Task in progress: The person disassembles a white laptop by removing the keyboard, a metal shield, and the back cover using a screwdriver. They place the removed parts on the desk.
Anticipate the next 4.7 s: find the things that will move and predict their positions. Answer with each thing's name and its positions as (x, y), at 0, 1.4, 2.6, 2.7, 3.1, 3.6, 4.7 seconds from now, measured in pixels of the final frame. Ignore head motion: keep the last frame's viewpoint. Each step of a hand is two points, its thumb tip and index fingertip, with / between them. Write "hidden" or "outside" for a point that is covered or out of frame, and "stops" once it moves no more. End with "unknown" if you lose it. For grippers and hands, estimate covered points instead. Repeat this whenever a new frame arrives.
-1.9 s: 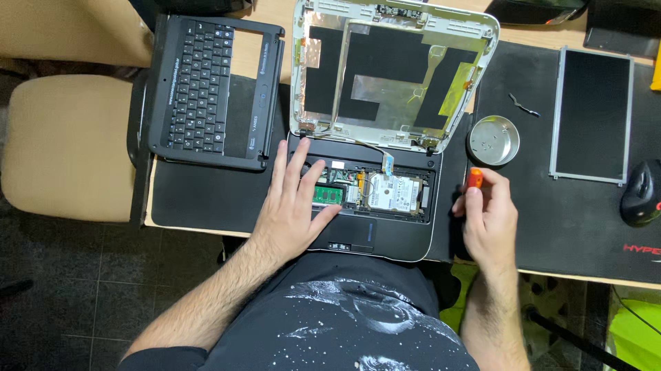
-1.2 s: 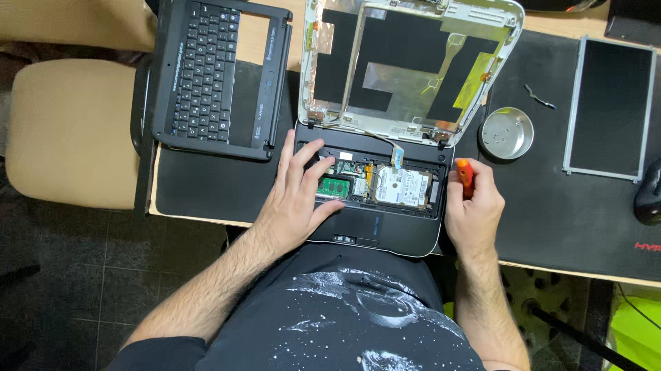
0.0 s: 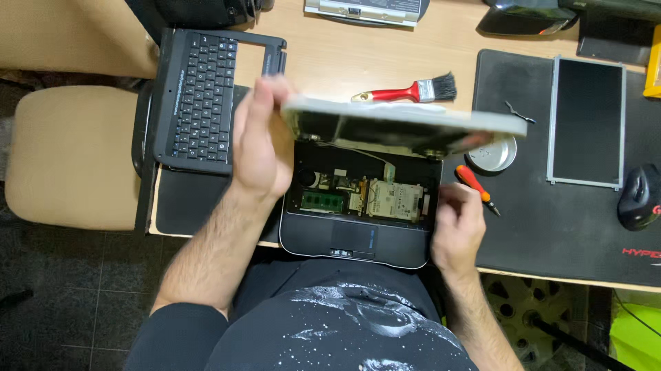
white laptop: (367, 180) (439, 217) (368, 203) (367, 203) (368, 207) (362, 204) (357, 205)
orange-red screwdriver: (476, 188) (476, 188) (476, 188) (476, 188) (475, 184) (459, 152) (414, 155)
left hand: (262, 87)/(290, 112) (376, 247)/(391, 190) (312, 221)/(309, 178) (317, 219)/(314, 176) (358, 177)/(357, 163) (375, 157)/(398, 151) (379, 153)/(381, 153)
right hand: (446, 199)/(446, 191) (419, 237)/(441, 168) (414, 220)/(422, 195) (450, 204)/(452, 191) (480, 198)/(486, 193) (438, 168)/(450, 148) (405, 154)/(415, 150)

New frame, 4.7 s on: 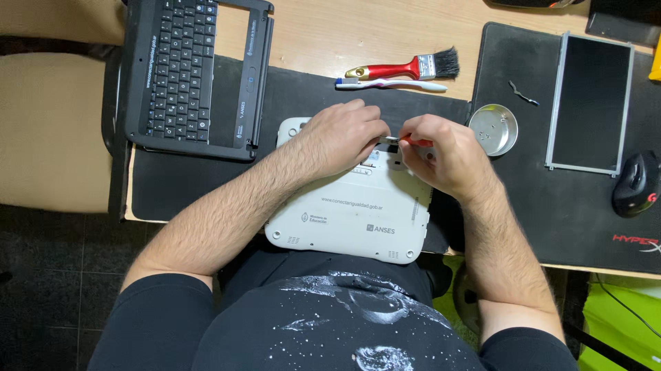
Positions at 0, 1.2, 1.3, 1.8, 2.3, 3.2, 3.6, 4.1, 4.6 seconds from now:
orange-red screwdriver: (415, 142) (423, 143) (420, 142) (416, 139) (416, 135) (419, 138) (421, 143) (421, 134) (428, 131)
right hand: (403, 140)/(415, 137) (432, 145)/(412, 142) (433, 141)/(425, 126) (431, 135)/(420, 136) (429, 129)/(402, 124) (432, 135)/(418, 121) (421, 151)/(413, 126) (416, 141)/(412, 128) (448, 123)/(419, 119)

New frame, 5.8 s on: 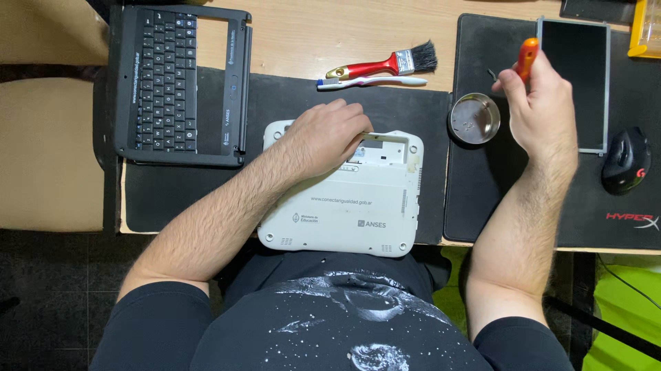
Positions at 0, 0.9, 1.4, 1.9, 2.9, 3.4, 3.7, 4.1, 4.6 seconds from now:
orange-red screwdriver: (522, 67) (494, 67) (366, 117) (360, 133) (352, 135) (368, 128) (361, 131) (363, 133) (369, 132)
left hand: (360, 134)/(361, 135) (350, 136)/(349, 130) (335, 137)/(332, 132) (339, 131)/(333, 132) stops
right hand: (505, 68)/(507, 75) (477, 74)/(472, 84) (351, 123)/(355, 86) (347, 130)/(353, 121) (360, 142)/(345, 134) (371, 127)/(376, 111) (372, 127)/(358, 124) (372, 128)/(354, 124) (372, 137)/(374, 114)

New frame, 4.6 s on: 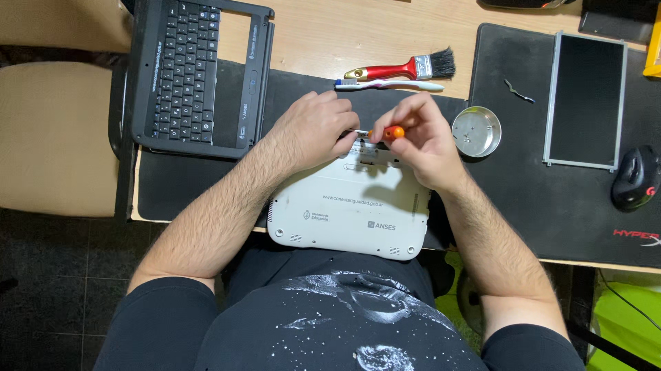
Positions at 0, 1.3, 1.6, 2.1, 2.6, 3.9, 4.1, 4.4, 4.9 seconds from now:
orange-red screwdriver: (387, 133) (383, 126) (384, 126) (389, 123) (420, 121) (505, 89) (507, 87) (490, 88) (353, 116)
left hand: (354, 130)/(348, 131) (356, 131)/(349, 130) (356, 132)/(349, 131) (356, 131)/(349, 131) (354, 130)/(349, 132) (352, 131)/(347, 131) (353, 132)/(348, 132) (329, 106)/(341, 113) (317, 131)/(340, 127)
right hand: (391, 138)/(393, 116) (395, 123)/(372, 108) (385, 128)/(378, 114) (380, 129)/(377, 111) (401, 126)/(413, 115) (478, 106)/(497, 95) (485, 103)/(499, 95) (472, 86)/(473, 95) (341, 122)/(345, 97)

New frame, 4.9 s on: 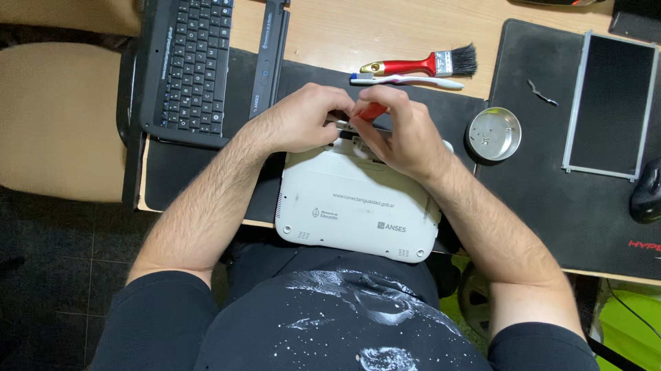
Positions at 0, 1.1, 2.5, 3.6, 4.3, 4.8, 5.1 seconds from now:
white laptop: (362, 190) (372, 195) (373, 195) stops
orange-red screwdriver: (370, 112) (374, 133) (379, 129) (380, 129) (388, 115) (488, 109) (546, 103)
left hand: (330, 126)/(354, 123) (349, 132)/(369, 125) (350, 132)/(361, 129) (350, 133)/(359, 129) (350, 132)/(364, 127) (360, 134)/(366, 133) (366, 128)/(372, 128)
right hand: (357, 118)/(363, 92) (368, 148)/(374, 121) (382, 125)/(371, 125) (384, 123)/(370, 129) (410, 103)/(380, 101) (531, 87)/(500, 89) (517, 116)/(529, 108)

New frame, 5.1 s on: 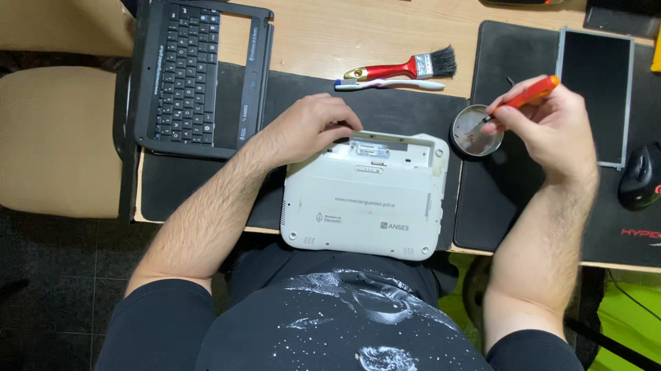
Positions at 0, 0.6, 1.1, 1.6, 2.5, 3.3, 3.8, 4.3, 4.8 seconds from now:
orange-red screwdriver: (522, 98) (526, 94) (453, 128) (454, 134) (444, 139) (443, 145) (444, 148) (447, 141) (452, 139)
right hand: (496, 112)/(506, 103) (501, 99)/(513, 94) (435, 130)/(454, 120) (435, 135)/(449, 128) (451, 133)/(435, 135) (463, 144)/(455, 146) (464, 144)/(457, 143) (466, 131)/(447, 133) (464, 133)/(462, 125)

